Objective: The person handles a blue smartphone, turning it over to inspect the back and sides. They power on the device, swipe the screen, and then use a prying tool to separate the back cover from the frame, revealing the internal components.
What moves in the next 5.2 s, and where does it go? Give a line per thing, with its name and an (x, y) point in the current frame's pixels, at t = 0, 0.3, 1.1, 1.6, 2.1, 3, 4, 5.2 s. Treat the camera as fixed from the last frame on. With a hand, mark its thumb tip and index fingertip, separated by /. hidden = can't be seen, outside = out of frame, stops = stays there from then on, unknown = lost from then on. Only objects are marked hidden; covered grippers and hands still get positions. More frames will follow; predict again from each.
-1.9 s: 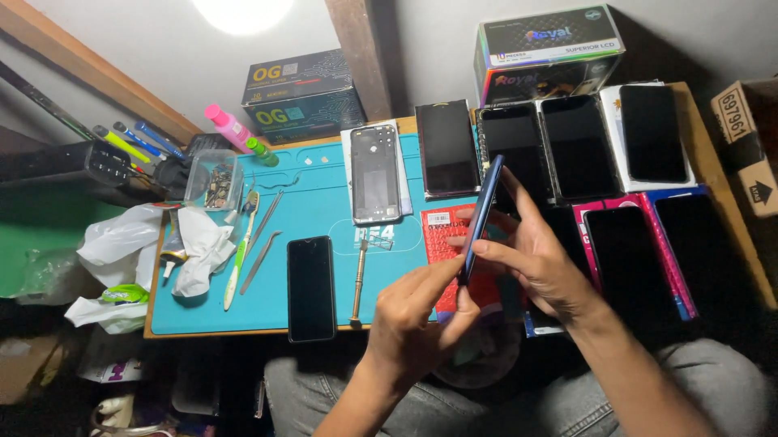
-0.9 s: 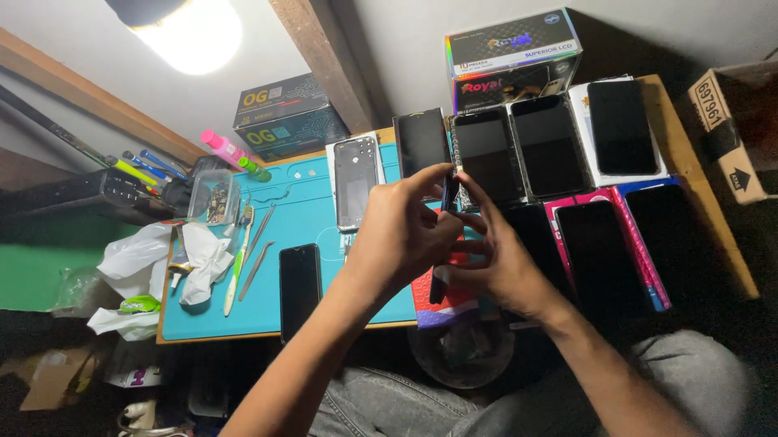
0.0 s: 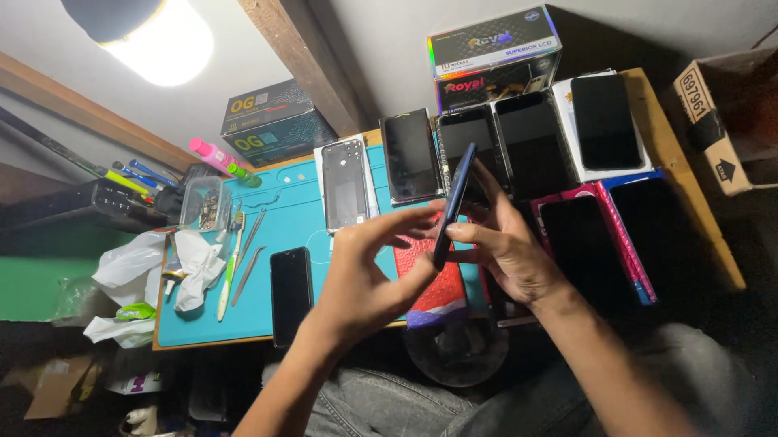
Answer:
smartphone body: (455, 206) (456, 206) (460, 206) (463, 234) (452, 245) (505, 181) (484, 193) (453, 242)
blue phone back cover: (452, 206) (451, 207) (452, 206) (440, 218) (362, 179) (409, 278) (433, 278) (378, 244)
left hand: (427, 250)/(436, 206) (423, 269)/(440, 241) (435, 273)/(441, 254) (432, 279)/(432, 258) (311, 195)/(311, 183) (366, 257)/(371, 254) (412, 205)/(415, 216) (436, 268)/(445, 224)
right hand: (446, 232)/(468, 158) (451, 228)/(472, 166) (484, 223)/(439, 188) (488, 268)/(463, 221) (491, 237)/(422, 225) (511, 201)/(498, 164) (489, 211)/(481, 171) (459, 244)/(447, 231)

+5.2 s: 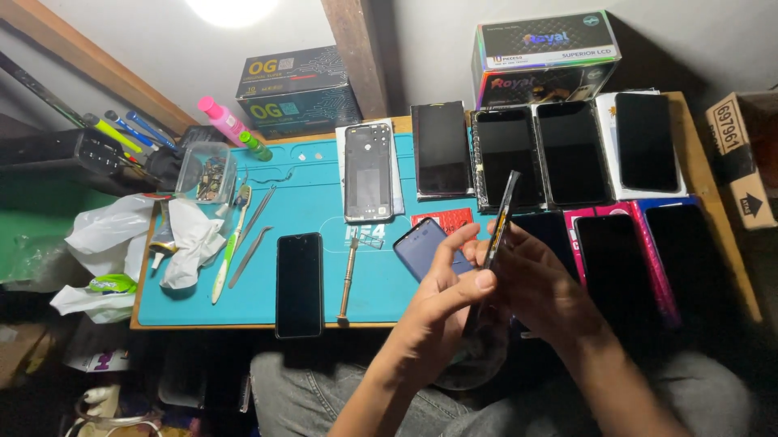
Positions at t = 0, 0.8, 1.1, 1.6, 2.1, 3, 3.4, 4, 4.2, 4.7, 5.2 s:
smartphone body: (494, 249) (487, 235) (489, 236) (490, 236) (479, 228) (456, 248) (462, 227) (491, 249) (493, 249) stops
left hand: (487, 277)/(482, 228) (516, 269)/(469, 210) (517, 270)/(472, 211) (519, 271)/(475, 212) (514, 262)/(457, 205) (412, 204)/(399, 188) (503, 281)/(420, 210) (502, 307)/(457, 212) (504, 306)/(458, 212) stops
right hand: (498, 251)/(482, 236) (516, 248)/(506, 180) (515, 251)/(508, 180) (516, 252)/(509, 181) (522, 246)/(497, 186) (493, 248)/(465, 229) (485, 241)/(463, 212) (533, 247)/(509, 187) (534, 244)/(512, 188) (530, 250)/(516, 185) (532, 250)/(518, 186)

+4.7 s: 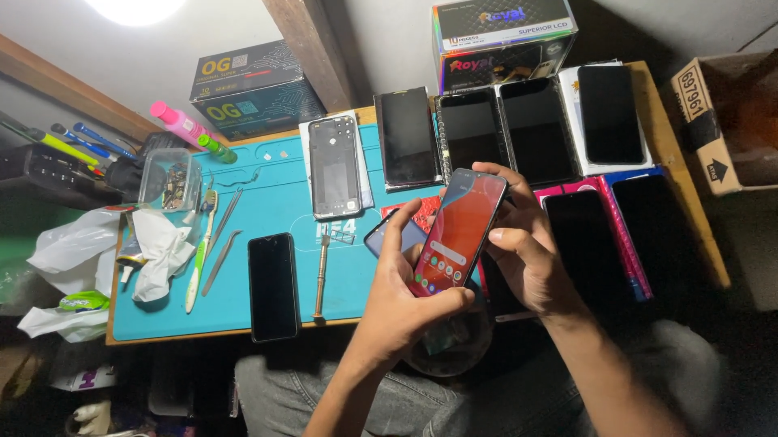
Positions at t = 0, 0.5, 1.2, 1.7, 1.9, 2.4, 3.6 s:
smartphone body: (459, 233) (461, 234) (464, 236) (464, 236) (464, 235) (465, 239) (362, 288)
left hand: (468, 292)/(425, 200) (471, 292)/(425, 197) (469, 300)/(423, 194) (470, 301)/(423, 193) (471, 300)/(424, 192) (472, 306)/(426, 197) (348, 347)/(365, 243)
right hand: (494, 234)/(478, 169) (496, 234)/(481, 170) (503, 245)/(488, 172) (502, 248)/(489, 174) (503, 248)/(490, 174) (502, 251)/(490, 171) (405, 264)/(380, 198)

